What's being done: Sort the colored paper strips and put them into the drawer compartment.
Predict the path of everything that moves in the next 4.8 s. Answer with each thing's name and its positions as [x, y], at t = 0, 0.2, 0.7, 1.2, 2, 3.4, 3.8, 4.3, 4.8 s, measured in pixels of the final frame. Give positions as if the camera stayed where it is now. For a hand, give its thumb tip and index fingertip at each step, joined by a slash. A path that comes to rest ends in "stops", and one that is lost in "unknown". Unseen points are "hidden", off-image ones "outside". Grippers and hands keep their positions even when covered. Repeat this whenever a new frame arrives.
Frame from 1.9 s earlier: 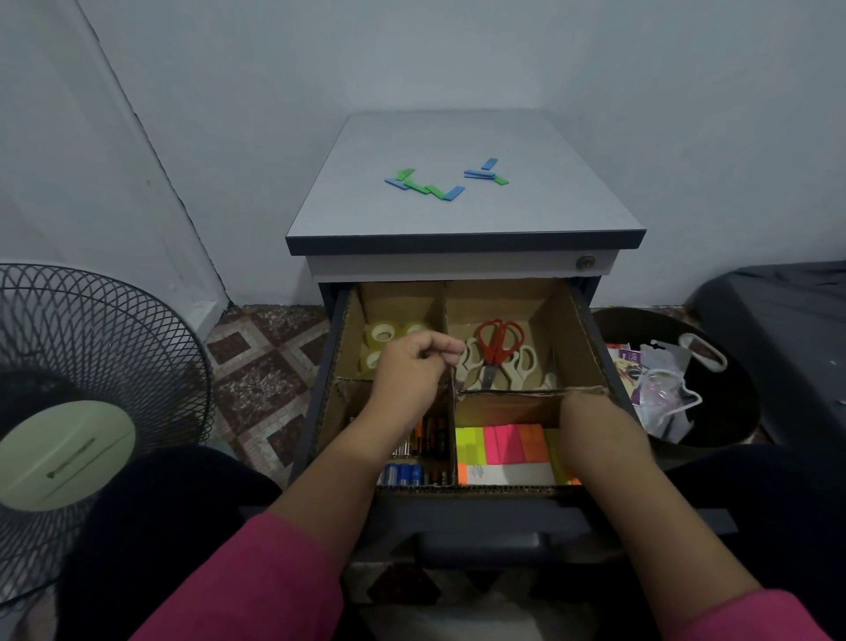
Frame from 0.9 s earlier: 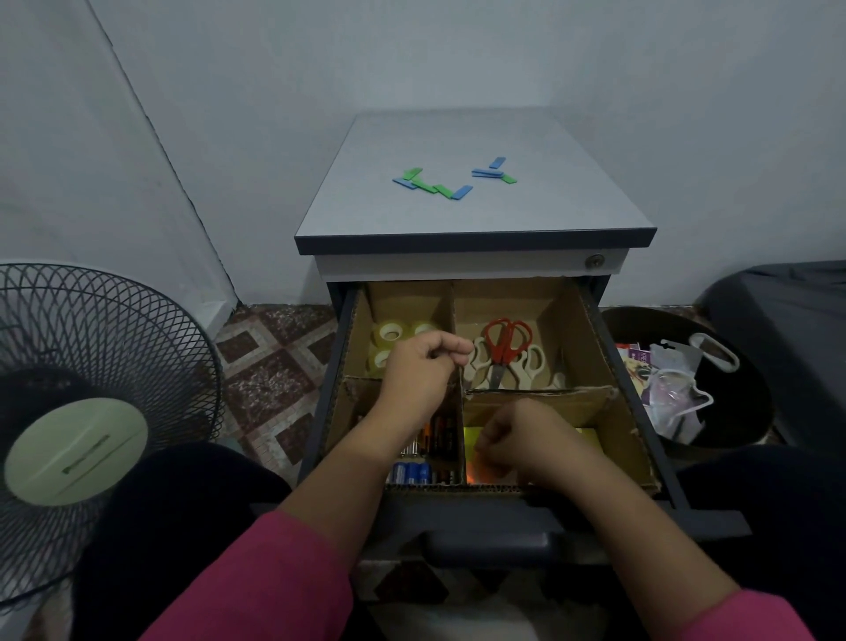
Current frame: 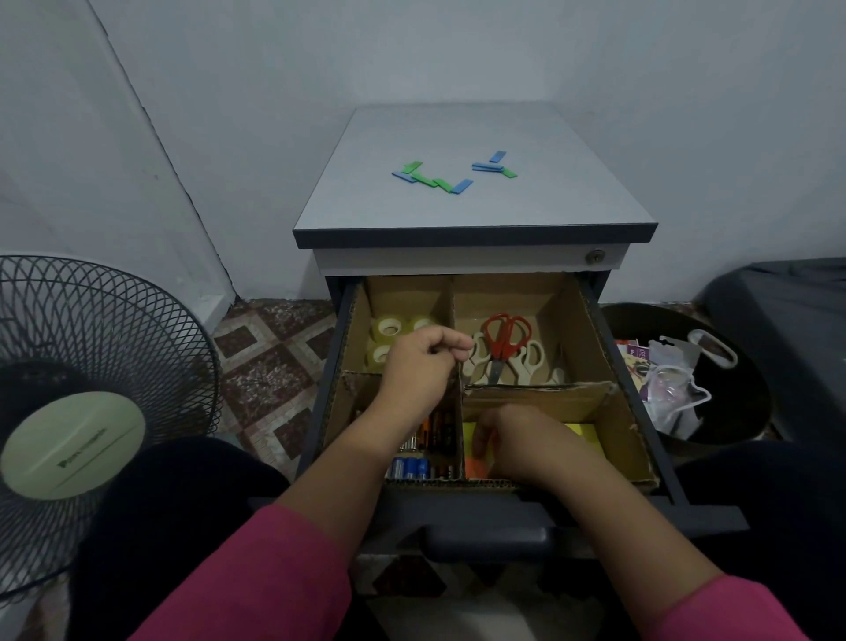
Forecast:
left hand: [446, 350]/[473, 340] [448, 351]/[473, 341] [448, 353]/[473, 342] [447, 351]/[473, 341] [496, 431]/[532, 419] [502, 431]/[525, 414] [503, 432]/[526, 416] [498, 433]/[523, 414] [495, 437]/[509, 428]
right hand: [496, 459]/[471, 454] [492, 461]/[474, 452] [490, 460]/[472, 453] [483, 458]/[474, 448] [561, 423]/[566, 444] [555, 451]/[529, 417] [552, 453]/[529, 421] [545, 446]/[527, 419] [536, 446]/[517, 423]

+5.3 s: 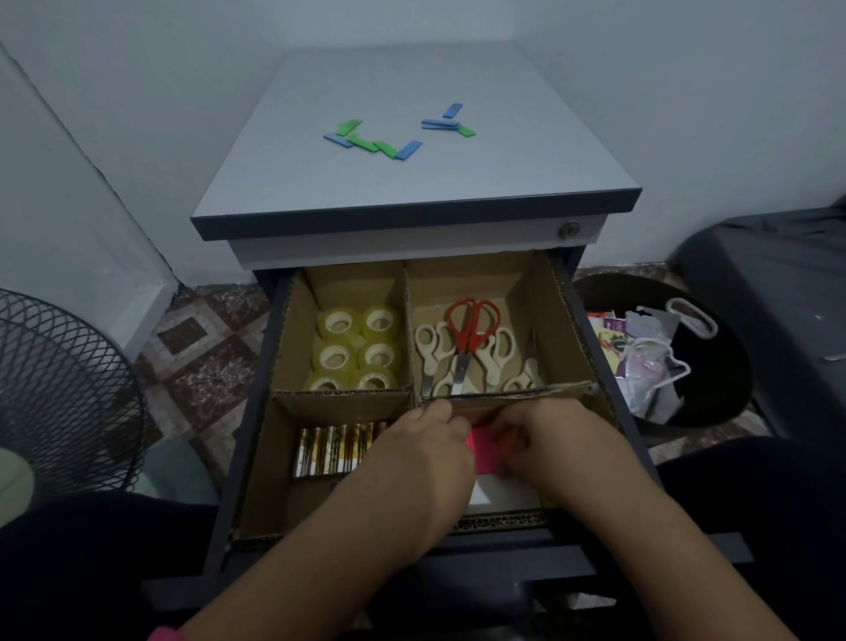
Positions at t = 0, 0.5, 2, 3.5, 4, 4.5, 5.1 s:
left hand: [456, 451]/[464, 442] [457, 453]/[463, 445] [472, 436]/[482, 429] [410, 401]/[448, 401] [408, 400]/[444, 405] [409, 392]/[440, 398] [383, 298]/[420, 269]
right hand: [497, 448]/[476, 429] [484, 458]/[474, 435] [457, 448]/[464, 430] [448, 486]/[450, 469] [446, 489]/[445, 471] [452, 443]/[447, 447] [448, 284]/[436, 285]

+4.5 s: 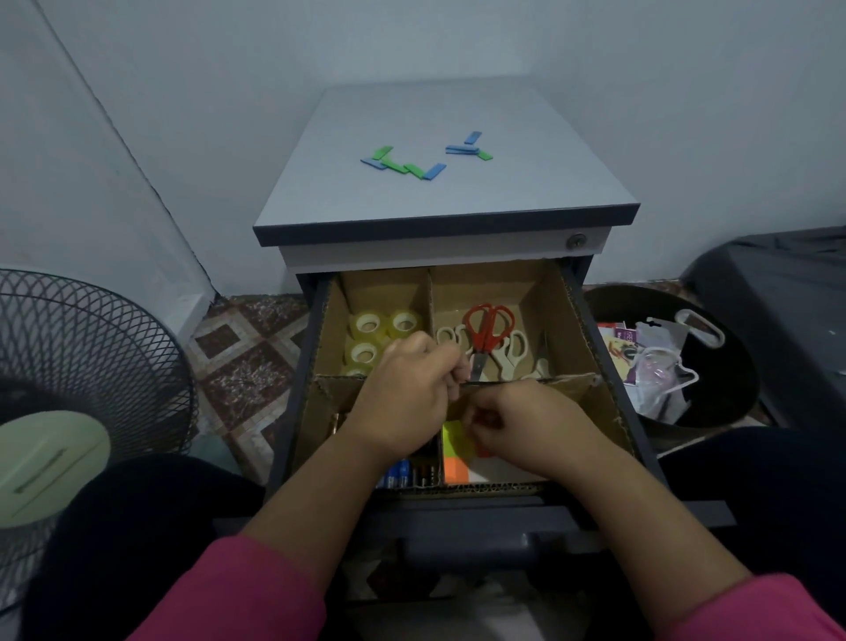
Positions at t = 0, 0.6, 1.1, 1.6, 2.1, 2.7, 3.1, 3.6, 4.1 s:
blue paper strip: [373, 164] [373, 164] [373, 164] hidden hidden [429, 171] [431, 172] [432, 181] [427, 156]
blue paper strip: [434, 172] [434, 172] [434, 172] [434, 172] [434, 172] [436, 157] [426, 160] [443, 168] [430, 138]
left hand: [435, 374]/[460, 382] [414, 293]/[446, 269] [394, 177]/[405, 167] [361, 140]/[374, 136] [372, 163]/[370, 157] [432, 153]/[430, 148] [399, 145]/[418, 140] [425, 146]/[432, 150] [419, 133]/[423, 138]
right hand: [470, 423]/[465, 427] [469, 281]/[459, 283] [467, 184]/[454, 187] [443, 158]/[433, 149] [465, 138]/[471, 140] [466, 138]/[466, 149] [497, 134]/[477, 130] [483, 146]/[494, 157] [476, 123]/[474, 121]

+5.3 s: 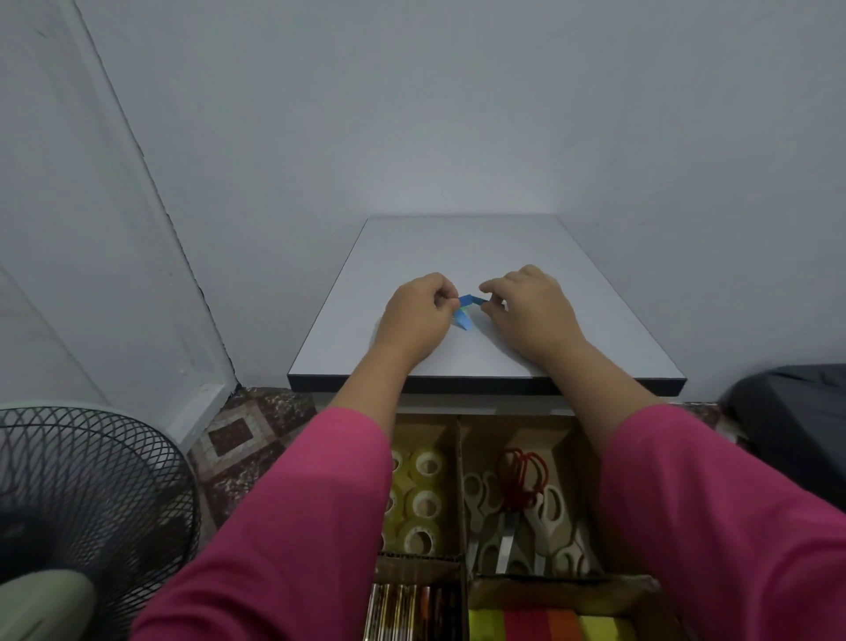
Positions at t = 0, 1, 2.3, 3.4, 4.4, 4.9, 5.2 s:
blue paper strip: [461, 320] [482, 542] hidden hidden hidden hidden hidden
blue paper strip: [464, 301] [471, 500] hidden hidden hidden hidden hidden
left hand: [450, 297]/[456, 295] [462, 516]/[468, 502] [603, 639]/[620, 623] [460, 566]/[477, 564] stops
right hand: [488, 294]/[484, 285] outside [661, 584]/[653, 601] outside outside outside [627, 625]/[610, 615]

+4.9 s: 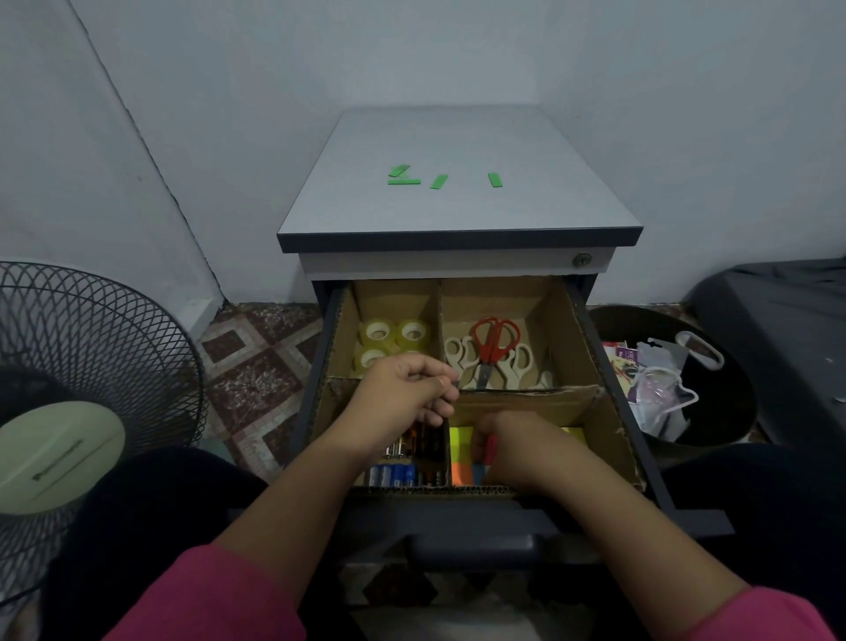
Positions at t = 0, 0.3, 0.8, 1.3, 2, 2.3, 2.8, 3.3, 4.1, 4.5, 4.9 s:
right hand: [482, 476]/[470, 456] [576, 422]/[564, 420] [563, 433]/[557, 436] [569, 443]/[569, 442] [496, 474]/[490, 465] [501, 467]/[488, 462] [499, 473]/[483, 464] [505, 469]/[498, 455] [553, 434]/[564, 443] [514, 475]/[510, 459] [510, 477]/[502, 456]

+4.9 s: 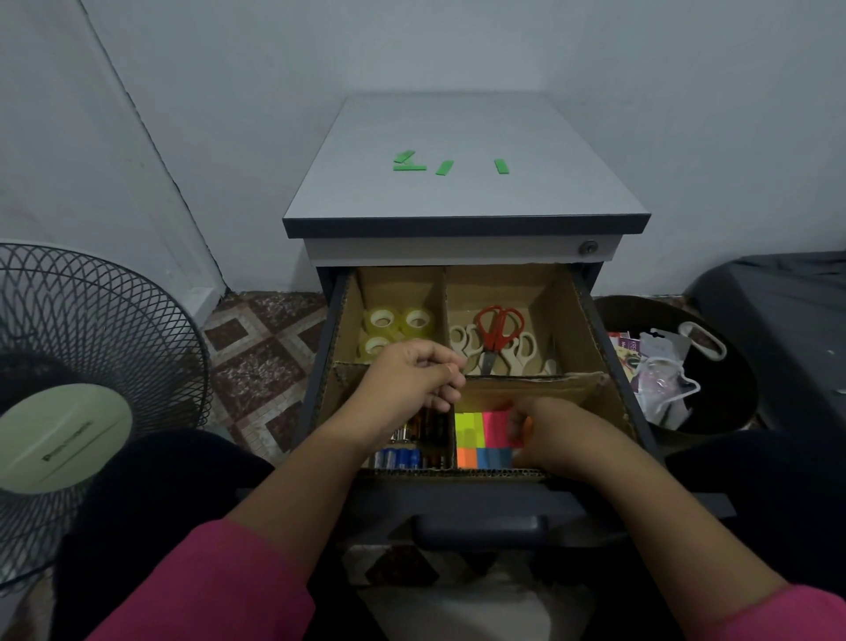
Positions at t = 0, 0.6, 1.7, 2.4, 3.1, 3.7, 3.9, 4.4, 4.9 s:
right hand: [513, 462]/[506, 441] [562, 417]/[561, 424] [481, 444]/[473, 428] [482, 460]/[480, 444] [484, 449]/[481, 440] [567, 421]/[561, 423] [569, 416]/[563, 424] [508, 444]/[497, 439] [506, 461]/[487, 441]

